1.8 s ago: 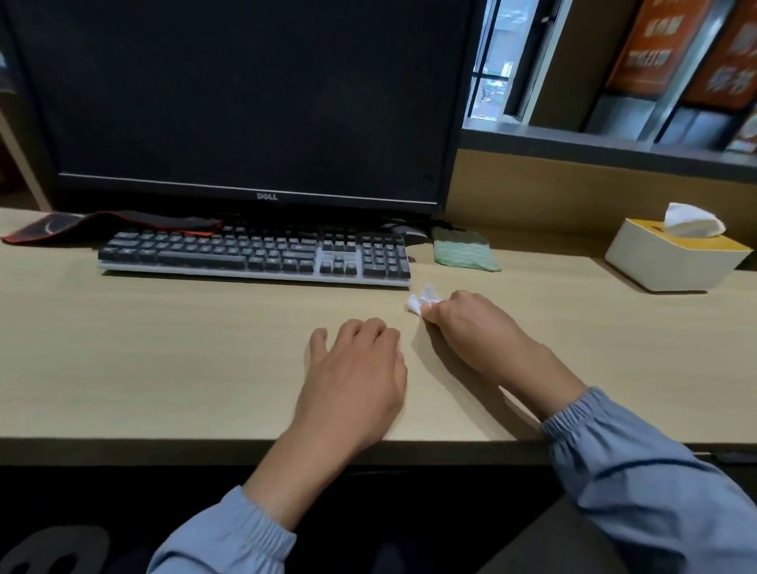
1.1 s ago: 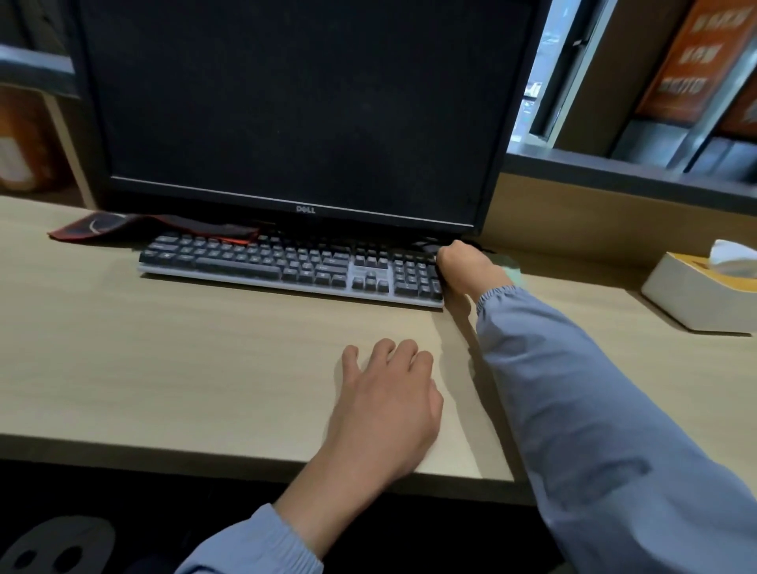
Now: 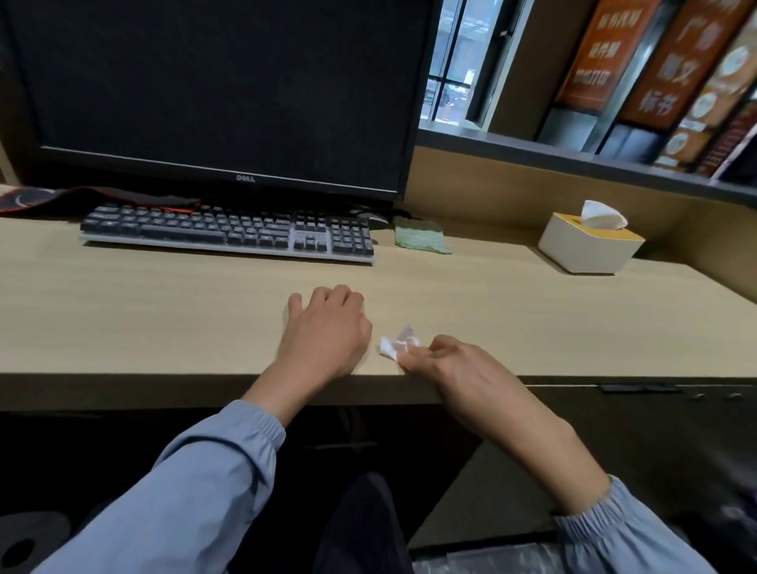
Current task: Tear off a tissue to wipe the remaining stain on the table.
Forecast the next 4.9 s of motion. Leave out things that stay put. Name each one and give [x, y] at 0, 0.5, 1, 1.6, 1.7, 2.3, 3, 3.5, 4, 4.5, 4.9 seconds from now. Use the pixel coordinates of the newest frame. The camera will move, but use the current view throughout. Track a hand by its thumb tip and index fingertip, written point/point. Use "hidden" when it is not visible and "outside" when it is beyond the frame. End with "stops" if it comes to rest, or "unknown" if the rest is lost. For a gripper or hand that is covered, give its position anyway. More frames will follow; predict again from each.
crumpled white tissue: [399, 344] [431, 356] [411, 272] [422, 248] [417, 251] [455, 348] [472, 324] [438, 254] [450, 268] [489, 350] [470, 357]
left hand: [358, 311]/[355, 304] [381, 303]/[371, 301] [394, 306]/[387, 303] [397, 306]/[388, 301] [396, 307]/[388, 301] [396, 310]/[386, 304] [404, 314]/[388, 309] [405, 312]/[389, 305] [405, 313]/[391, 303] [402, 315]/[388, 306] [379, 309]/[371, 306]
right hand: [429, 371]/[390, 354] [466, 387]/[414, 348] [426, 281]/[415, 276] [436, 248]/[426, 242] [435, 251]/[425, 248] [508, 393]/[457, 359] [500, 342]/[466, 319] [450, 254]/[449, 256] [477, 274]/[443, 259] [530, 389]/[473, 348] [513, 414]/[472, 359]

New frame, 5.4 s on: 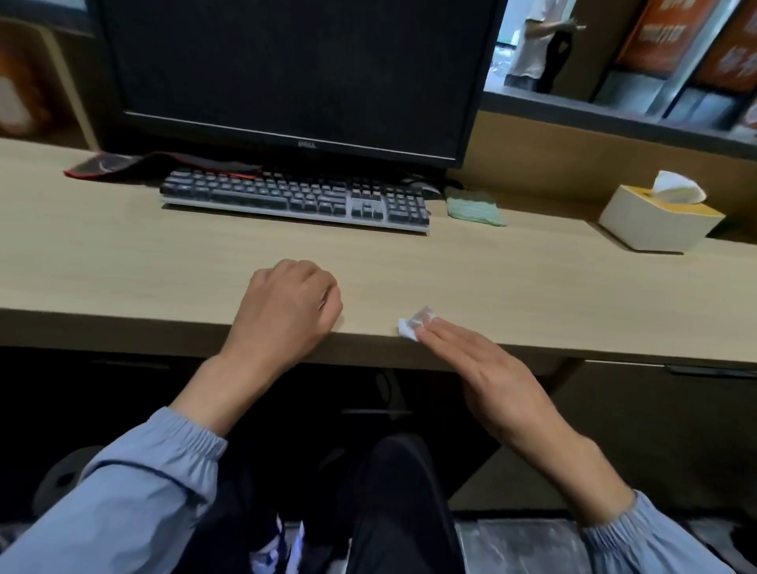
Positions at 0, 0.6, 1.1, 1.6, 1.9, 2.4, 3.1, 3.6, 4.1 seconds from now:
crumpled white tissue: [415, 324] [417, 325] [383, 309] [249, 300] [121, 292] outside outside outside outside
left hand: [327, 293]/[323, 296] [317, 287]/[312, 285] [284, 277]/[284, 283] [174, 278]/[180, 269] [43, 286]/[47, 264] outside outside outside outside
right hand: [480, 372]/[425, 325] [459, 341]/[420, 324] [413, 331]/[384, 314] [284, 321]/[256, 304] [166, 315]/[134, 298] outside outside outside outside

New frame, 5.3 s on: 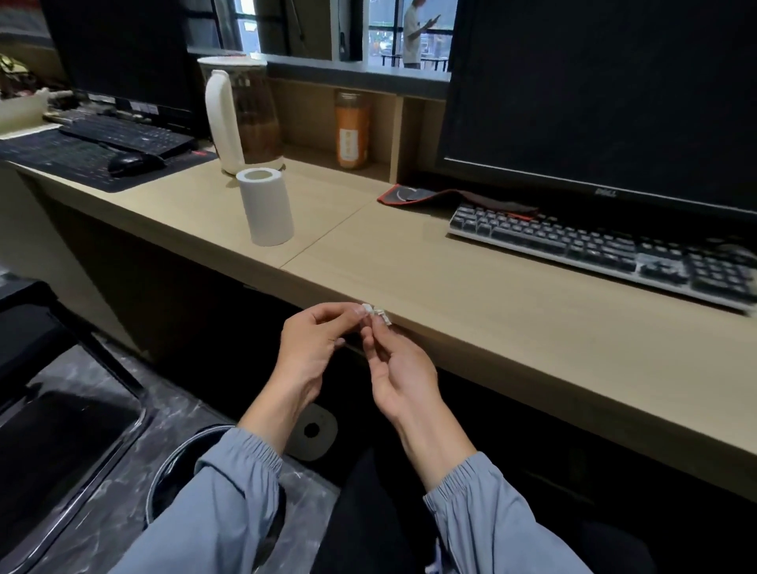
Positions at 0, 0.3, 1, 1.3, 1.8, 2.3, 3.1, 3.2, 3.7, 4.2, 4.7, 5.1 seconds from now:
crumpled white tissue: [376, 314] [442, 338] [585, 400] [708, 445] outside outside outside outside outside outside outside outside
left hand: [361, 310]/[363, 310] [430, 332]/[427, 337] [563, 359]/[560, 351] [652, 378]/[652, 365] outside outside outside outside [750, 346]/outside outside outside outside/[748, 410]
right hand: [370, 325]/[364, 320] [436, 348]/[427, 343] [580, 406]/[582, 400] [715, 450]/[691, 439] outside outside outside outside outside outside outside outside

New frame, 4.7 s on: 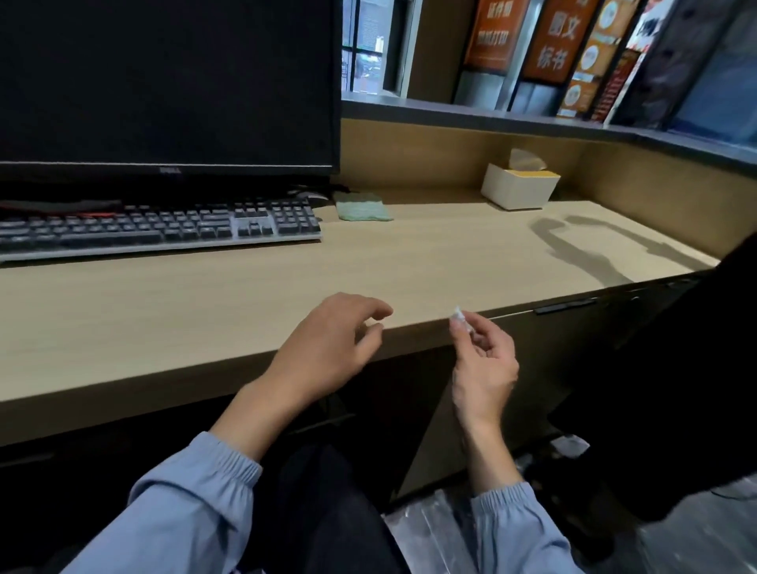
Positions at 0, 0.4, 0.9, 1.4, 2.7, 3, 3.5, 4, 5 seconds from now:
crumpled white tissue: [460, 317] [472, 320] [462, 311] [427, 324] outside outside outside outside outside
left hand: [378, 327]/[390, 314] [317, 312]/[313, 313] [245, 313]/[242, 317] [219, 342]/[218, 340] outside outside outside outside outside
right hand: [462, 318]/[466, 315] [474, 321]/[476, 317] [468, 312]/[470, 304] [435, 327]/[432, 312] outside outside outside outside outside

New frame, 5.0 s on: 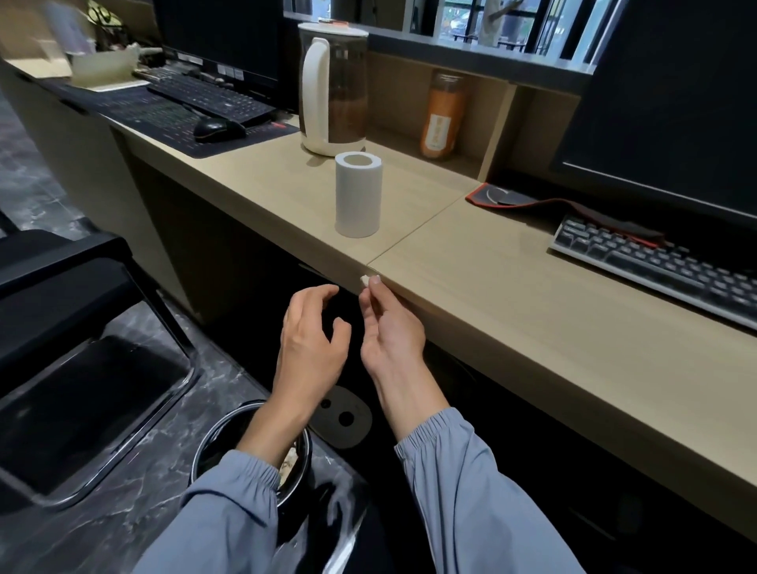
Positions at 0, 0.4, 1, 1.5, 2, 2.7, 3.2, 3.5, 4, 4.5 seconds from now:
crumpled white tissue: [367, 281] [428, 315] [661, 452] outside outside outside [604, 417] [399, 385] [264, 421] hidden
left hand: [338, 321]/[336, 291] [381, 329]/[395, 290] [578, 436]/[627, 395] outside outside outside [594, 433]/[586, 404] [392, 391]/[389, 385] [260, 425]/[257, 424] [232, 453]/[234, 452]
right hand: [365, 285]/[366, 287] [429, 321]/[427, 322] [666, 460]/[660, 452] outside outside outside [610, 438]/[615, 417] [403, 398]/[404, 382] [304, 424]/[296, 413] [296, 448]/[284, 448]

